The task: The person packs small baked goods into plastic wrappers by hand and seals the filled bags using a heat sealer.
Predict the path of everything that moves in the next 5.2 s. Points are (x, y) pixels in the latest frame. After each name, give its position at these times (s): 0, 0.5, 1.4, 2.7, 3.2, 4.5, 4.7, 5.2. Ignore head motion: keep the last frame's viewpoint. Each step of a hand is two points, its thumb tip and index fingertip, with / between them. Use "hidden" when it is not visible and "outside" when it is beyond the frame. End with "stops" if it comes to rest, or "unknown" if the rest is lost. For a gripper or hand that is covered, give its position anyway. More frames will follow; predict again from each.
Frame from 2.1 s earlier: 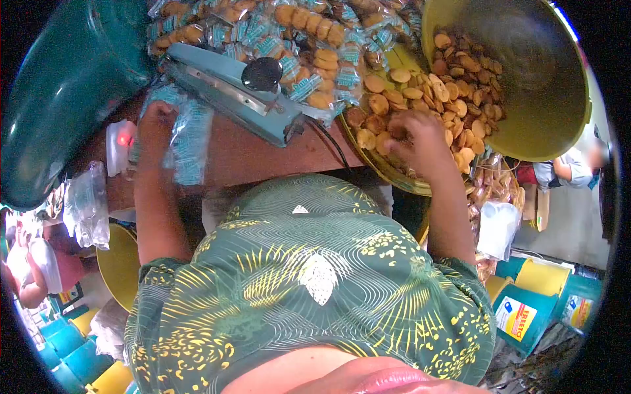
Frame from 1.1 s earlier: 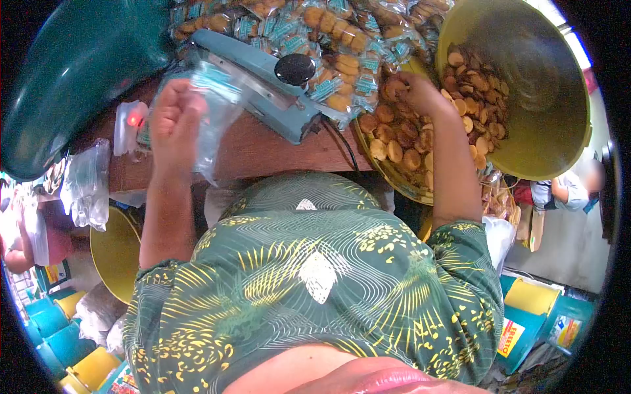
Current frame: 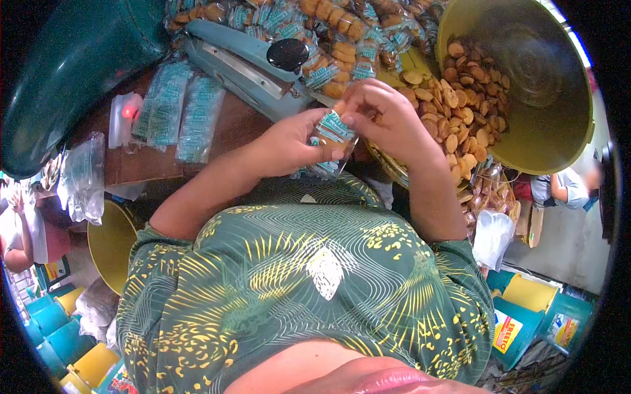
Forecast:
clear plastic wrapper with teal print: (331, 143) (340, 125) (330, 135) (328, 136) (326, 135) stops
small stack of round golden biscuits: (340, 110) (345, 120) (342, 127) (336, 126) (333, 123) (329, 123) (327, 122) (331, 127)
left hand: (344, 159)/(348, 125) (346, 150)/(353, 122) (340, 156)/(348, 128) (341, 156)/(351, 128) (341, 155)/(348, 130) (335, 154)/(342, 126) (332, 153)/(339, 127) (333, 162)/(343, 133)
right hand: (344, 125)/(348, 101) (402, 103)/(404, 91) (384, 104)/(389, 93) (406, 95)/(409, 83) (393, 110)/(398, 96) (393, 100)/(402, 91) (427, 67)/(431, 58) (404, 72)/(404, 59)

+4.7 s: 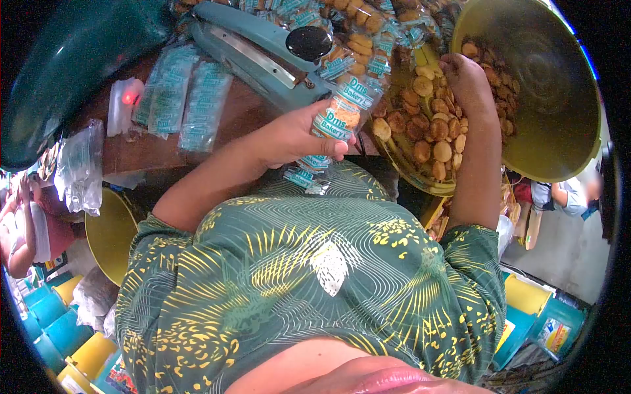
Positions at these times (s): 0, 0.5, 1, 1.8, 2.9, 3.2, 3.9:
clear plastic wrapper with teal print: (335, 126) (337, 130) (332, 123) (331, 101) (243, 87) (247, 93) (253, 96)
blue heat sealer with black knob: (263, 57) (263, 57) (263, 57) (263, 57) (249, 52) (249, 56) (249, 51)
small stack of round golden biscuits: (343, 115) (347, 121) (331, 116) (303, 107) hidden hidden hidden
left hand: (349, 148)/(354, 121) (349, 157)/(358, 127) (353, 144)/(357, 117) (318, 122)/(329, 81) (224, 88)/(235, 70) (230, 98)/(240, 81) (266, 94)/(260, 77)
right hand: (442, 65)/(446, 56) (422, 70)/(421, 56) (357, 94)/(369, 82) (381, 84)/(396, 48) (315, 18)/outside (306, 51)/(283, 24) (300, 52)/(277, 34)

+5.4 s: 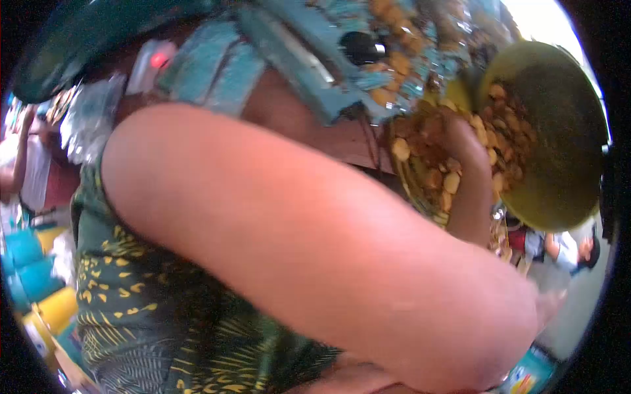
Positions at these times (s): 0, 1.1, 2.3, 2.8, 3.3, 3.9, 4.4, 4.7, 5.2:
clear plastic wrapper with teal print: hidden hidden (259, 65) (378, 144) (360, 130) (361, 133) (368, 157) (366, 148) (368, 143)
pair of round golden biscuits: hidden hidden hidden hidden hidden (434, 123) (397, 145) (384, 143) (366, 140)
left hand: outside/(515, 354) (231, 70)/(227, 62) (264, 54)/outside (363, 148)/(348, 141) (355, 123)/(355, 115) (359, 128)/(360, 115) (374, 156)/(380, 142) (378, 168)/(387, 137) (365, 164)/(383, 135)
right hand: (425, 134)/(429, 112) (431, 136)/(438, 119) (439, 131)/(445, 114) (396, 144)/(405, 148) (448, 113)/(459, 111) (438, 134)/(445, 120) (406, 163)/(411, 148) (387, 141)/(399, 130) (454, 115)/(457, 109)

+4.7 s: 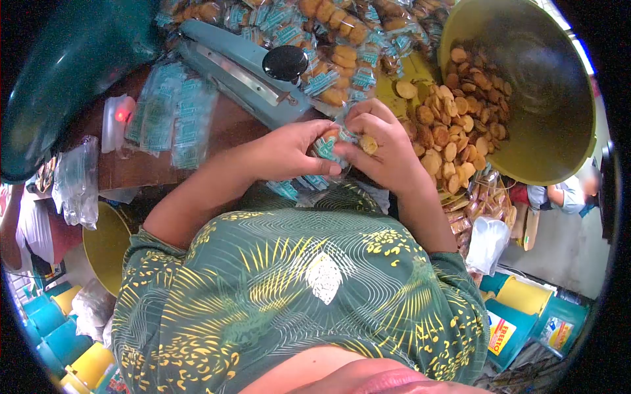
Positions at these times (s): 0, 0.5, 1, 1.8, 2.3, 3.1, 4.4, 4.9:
clear plastic wrapper with teal print: (323, 156) (328, 148) (335, 153) (331, 146) (326, 144) (330, 131) (324, 151) (339, 151)
pair of round golden biscuits: (341, 145) (325, 146) (325, 151) hidden hidden hidden hidden hidden
round golden biscuits: hidden (406, 92) (360, 136) (335, 144) (332, 144) hidden hidden hidden
round golden biscuit: hidden hidden hidden hidden hidden hidden (410, 141) (374, 134)
left hand: (340, 172)/(346, 137) (329, 170)/(343, 136) (336, 175)/(344, 144) (340, 167)/(345, 140) (336, 167)/(344, 136) (335, 151)/(346, 126) (332, 177)/(344, 136) (348, 185)/(359, 143)
right hand: (340, 145)/(351, 130) (415, 93)/(417, 85) (356, 126)/(358, 115) (407, 124)/(401, 108) (412, 114)/(407, 100) (401, 81)/(407, 67) (412, 152)/(414, 131) (381, 128)/(379, 119)

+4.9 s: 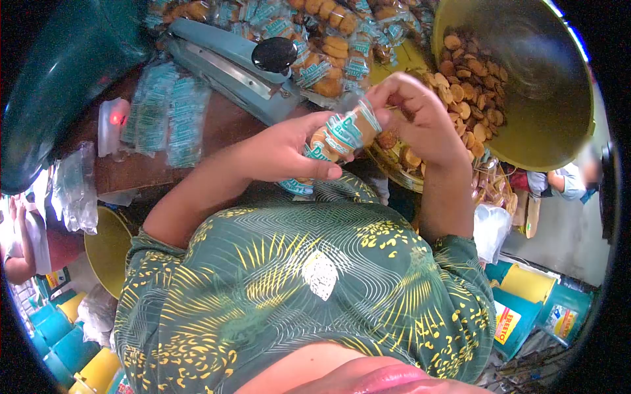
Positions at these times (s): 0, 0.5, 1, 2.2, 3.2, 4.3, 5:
clear plastic wrapper with teal print: (333, 141) (336, 120) (319, 124) (225, 109) (254, 84) hidden hidden
blue heat sealer with black knob: (240, 72) (240, 72) (240, 72) (217, 72) (240, 70) stops
round golden biscuit: (369, 122) (352, 110) hidden hidden hidden hidden hidden
left hand: (343, 175)/(354, 132) (328, 155)/(336, 104) (285, 134)/(314, 100) (212, 101)/(218, 83) (225, 101)/(235, 62) (149, 82)/(144, 83) (125, 59)/(130, 54)
right hand: (376, 116)/(372, 107) (375, 80)/(390, 75) (356, 81)/(386, 24) (277, 61)/(251, 37) (328, 104)/(322, 80) (418, 110)/(421, 96) (392, 120)/(401, 97)

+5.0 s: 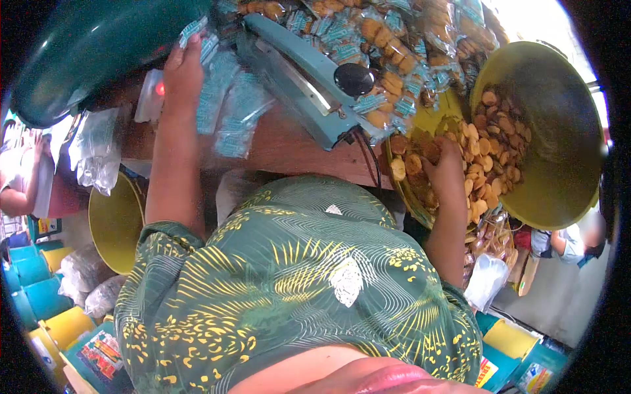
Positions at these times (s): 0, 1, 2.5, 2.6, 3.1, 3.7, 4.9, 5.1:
clear plastic wrapper with teal print: (199, 41) (368, 157) (384, 151) (383, 152) (378, 162) (379, 163) (380, 169) (386, 171)
small stack of round golden biscuits: (430, 151) (437, 153) (396, 141) (395, 144) (389, 156) (388, 159) (388, 162) (390, 168)
round golden biscuit: hidden hidden hidden hidden hidden hidden (453, 132) (424, 149)
left hand: (198, 33)/(200, 30) (353, 142)/(360, 138) (395, 169)/(402, 148) (393, 171)/(401, 149) (386, 182)/(395, 159) (387, 183)/(393, 162) (390, 189)/(396, 166) (392, 195)/(398, 171)
right hand: (425, 160)/(437, 141) (436, 157)/(439, 142) (420, 188)/(426, 176) (420, 187)/(426, 176) (435, 171)/(437, 161) (453, 165)/(456, 151) (456, 139)/(461, 128) (430, 152)/(429, 146)

